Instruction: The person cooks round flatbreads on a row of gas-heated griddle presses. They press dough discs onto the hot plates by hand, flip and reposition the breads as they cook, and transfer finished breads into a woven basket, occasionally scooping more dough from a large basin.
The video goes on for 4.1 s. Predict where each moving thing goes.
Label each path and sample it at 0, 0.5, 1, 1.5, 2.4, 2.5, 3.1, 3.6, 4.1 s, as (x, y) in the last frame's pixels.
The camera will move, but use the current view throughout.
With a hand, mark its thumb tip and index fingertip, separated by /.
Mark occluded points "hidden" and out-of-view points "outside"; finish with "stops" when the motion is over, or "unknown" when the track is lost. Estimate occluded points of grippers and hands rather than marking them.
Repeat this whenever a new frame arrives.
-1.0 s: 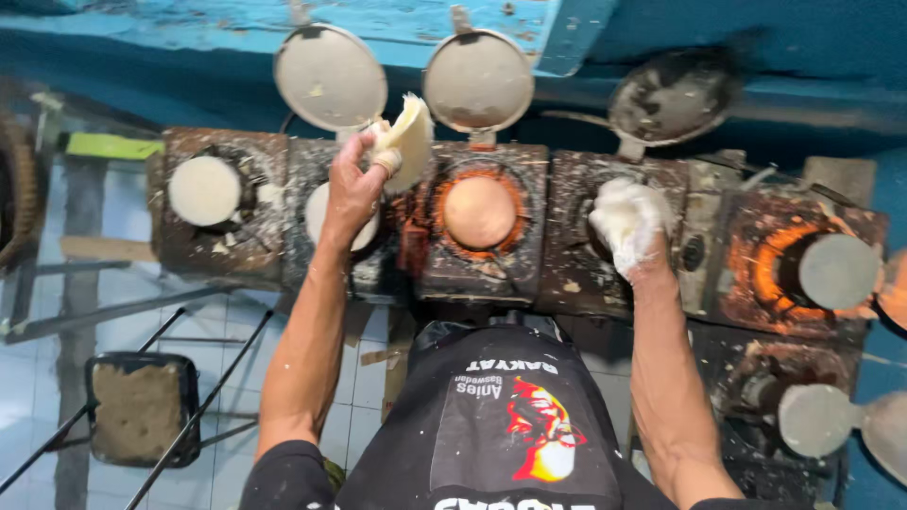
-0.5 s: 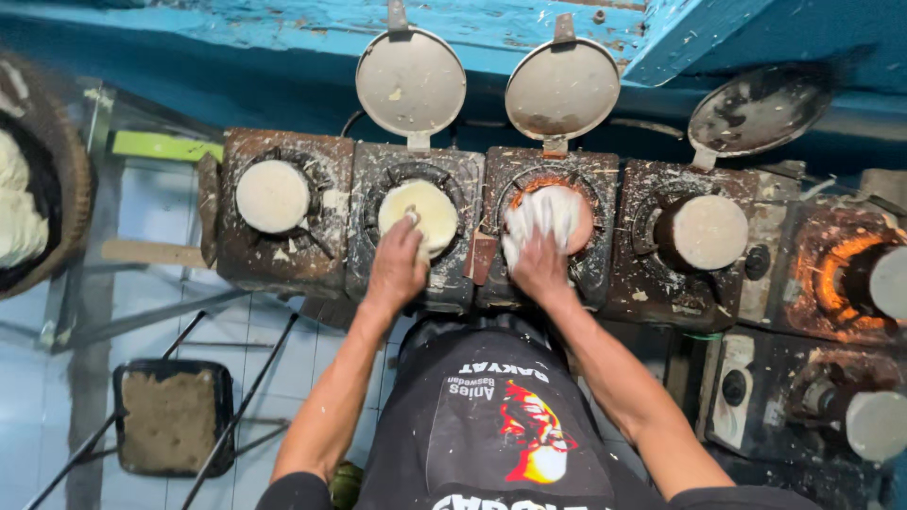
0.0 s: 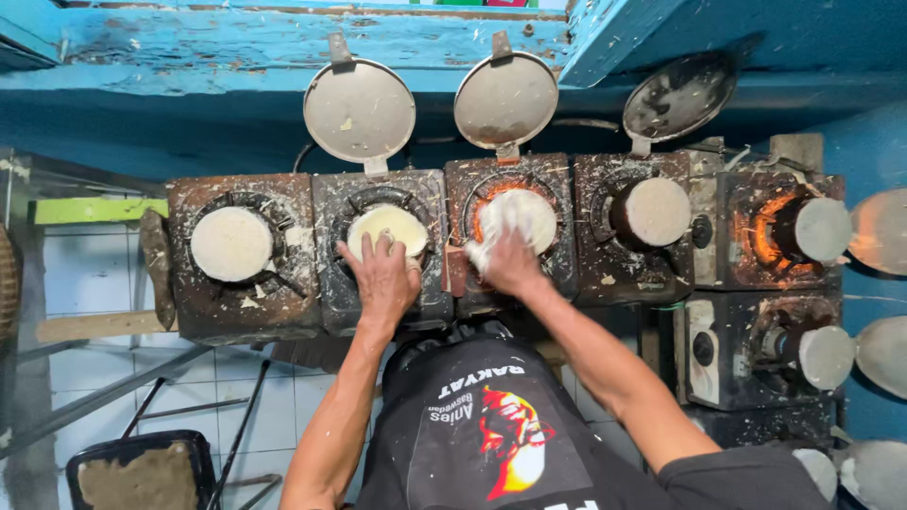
stack of thin round flatbreads: (387, 235) (385, 238) (384, 242) (274, 197) (236, 233) (239, 237) stops
lump of white dough: (517, 221) (506, 216) (544, 249) (539, 231) (402, 226) (387, 240) (386, 247) (455, 178) (477, 220)
left hand: (411, 270)/(400, 254) (414, 272)/(400, 257) (421, 280)/(400, 258) (260, 217)/(246, 200) (249, 264)/(237, 251) (262, 278)/(243, 255) (262, 288)/(245, 259) stops
right hand: (474, 243)/(489, 206) (475, 230)/(482, 199) (553, 234)/(529, 226) (561, 199)/(528, 200) (374, 240)/(383, 207) (358, 263)/(367, 225) (365, 244)/(358, 230) (455, 164)/(437, 166) (500, 187)/(459, 183)

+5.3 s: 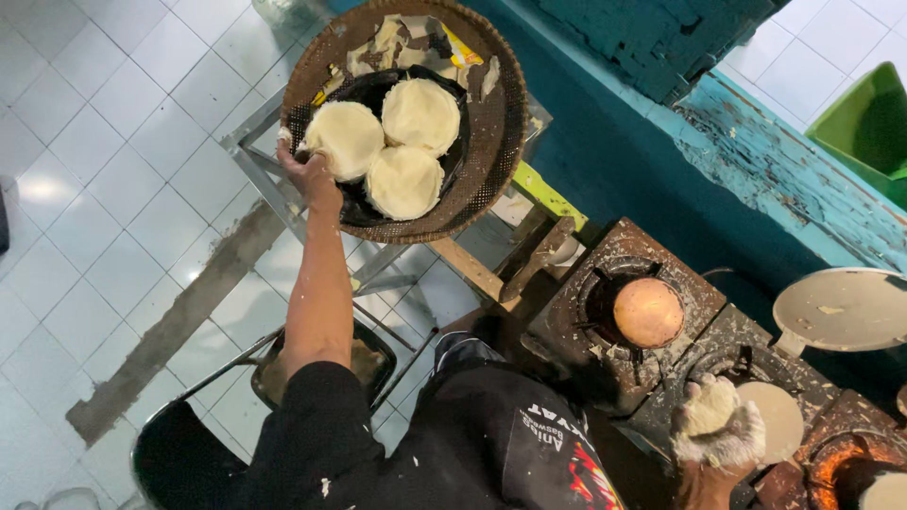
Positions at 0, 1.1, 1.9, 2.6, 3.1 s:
lump of white dough: (710, 409) (652, 317) (660, 322) (719, 374) outside
left hand: (320, 146)/(280, 122) (540, 295)/(559, 295) (569, 296)/(583, 300) (564, 297)/(580, 299) (568, 405)/(578, 392)
right hand: (754, 404)/(725, 380) (628, 309)/(661, 293) (658, 313)/(658, 293) (804, 419)/(772, 376) outside

